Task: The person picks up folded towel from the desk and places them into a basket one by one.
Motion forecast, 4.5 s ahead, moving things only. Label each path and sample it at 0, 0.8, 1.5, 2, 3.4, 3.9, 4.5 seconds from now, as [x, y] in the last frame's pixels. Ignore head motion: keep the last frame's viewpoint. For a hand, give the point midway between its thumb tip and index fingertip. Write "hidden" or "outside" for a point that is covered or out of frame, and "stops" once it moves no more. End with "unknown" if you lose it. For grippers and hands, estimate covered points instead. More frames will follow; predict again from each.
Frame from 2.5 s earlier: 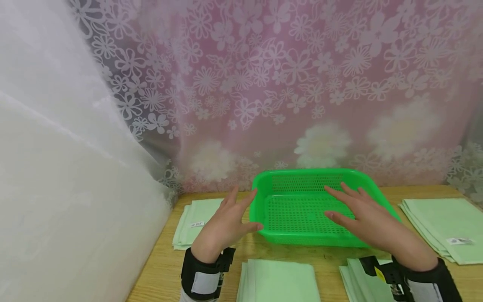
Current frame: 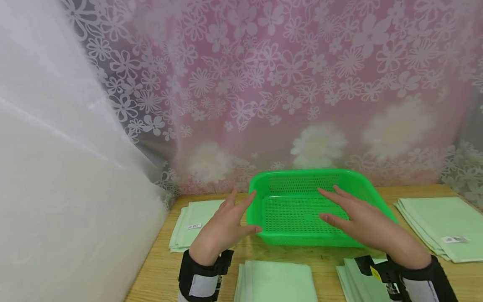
right hand: [320, 202] [319, 202] [313, 204] [244, 208] [207, 227] [211, 229] [216, 229]

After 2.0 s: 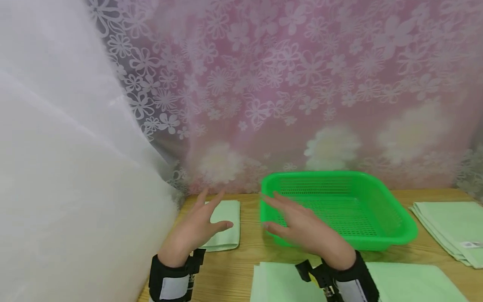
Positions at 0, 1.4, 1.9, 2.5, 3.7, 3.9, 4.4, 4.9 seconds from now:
folded light green towel: [225, 220] [225, 220] [206, 226] [208, 226] [193, 213] [199, 212] [252, 201] [337, 194]
left hand: [233, 205] [200, 215] [203, 224] [203, 225] [187, 212] [192, 211] [239, 200] [312, 195]
right hand: [264, 209] [220, 228] [223, 230] [229, 230] [220, 212] [224, 210] [276, 200] [358, 194]

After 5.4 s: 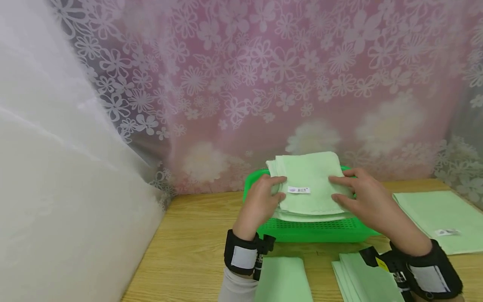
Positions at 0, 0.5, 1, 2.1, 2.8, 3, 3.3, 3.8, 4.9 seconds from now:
folded light green towel: [308, 186] [304, 183] [301, 195] [299, 210] [299, 206] [299, 206] [298, 210] stops
left hand: [290, 188] [286, 185] [284, 198] [286, 212] [301, 222] [301, 220] [302, 218] [294, 190] [268, 194]
right hand: [334, 188] [325, 183] [318, 195] [317, 208] [307, 222] [307, 222] [306, 218] [311, 182] [320, 191]

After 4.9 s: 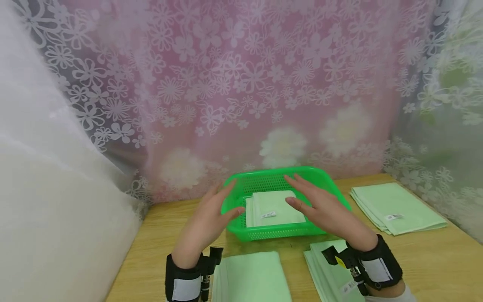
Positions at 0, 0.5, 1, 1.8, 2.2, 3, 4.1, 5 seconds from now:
folded light green towel: [253, 279] [253, 279] [253, 279] [252, 277] [252, 277] [266, 231] [277, 195] [273, 182]
left hand: [243, 193] [227, 221] [236, 283] [238, 275] [238, 275] [247, 217] [260, 188] [257, 181]
right hand: [288, 187] [271, 214] [275, 280] [271, 272] [266, 272] [285, 220] [297, 183] [295, 174]

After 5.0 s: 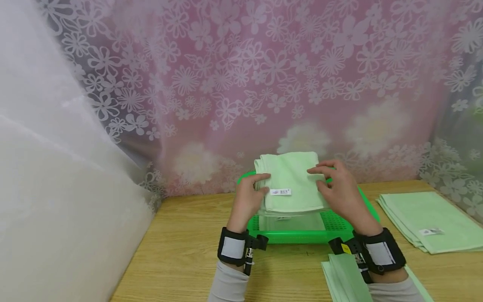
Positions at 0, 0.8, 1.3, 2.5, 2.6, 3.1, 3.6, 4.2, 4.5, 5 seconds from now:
folded light green towel: [291, 184] [294, 200] [292, 206] [290, 207] [290, 207] [290, 206] [290, 206] [293, 210] stops
left hand: [273, 181] [277, 199] [281, 205] [288, 215] [291, 216] [294, 218] [293, 216] [286, 197] [286, 191] [291, 195]
right hand: [316, 177] [308, 193] [306, 206] [303, 210] [301, 213] [299, 219] [298, 218] [297, 198] [296, 190] [298, 192]

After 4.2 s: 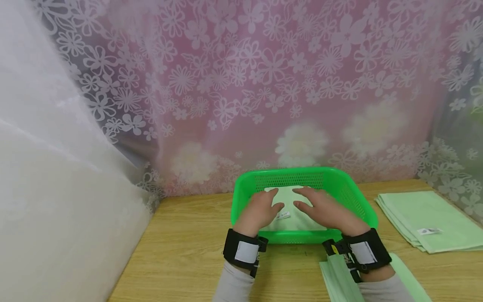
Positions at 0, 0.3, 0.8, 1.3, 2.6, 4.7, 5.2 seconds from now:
folded light green towel: [351, 283] [351, 283] [351, 283] [351, 283] [351, 283] outside outside
right hand: [295, 198] [293, 190] [296, 192] [333, 188] [397, 221] outside [429, 294]

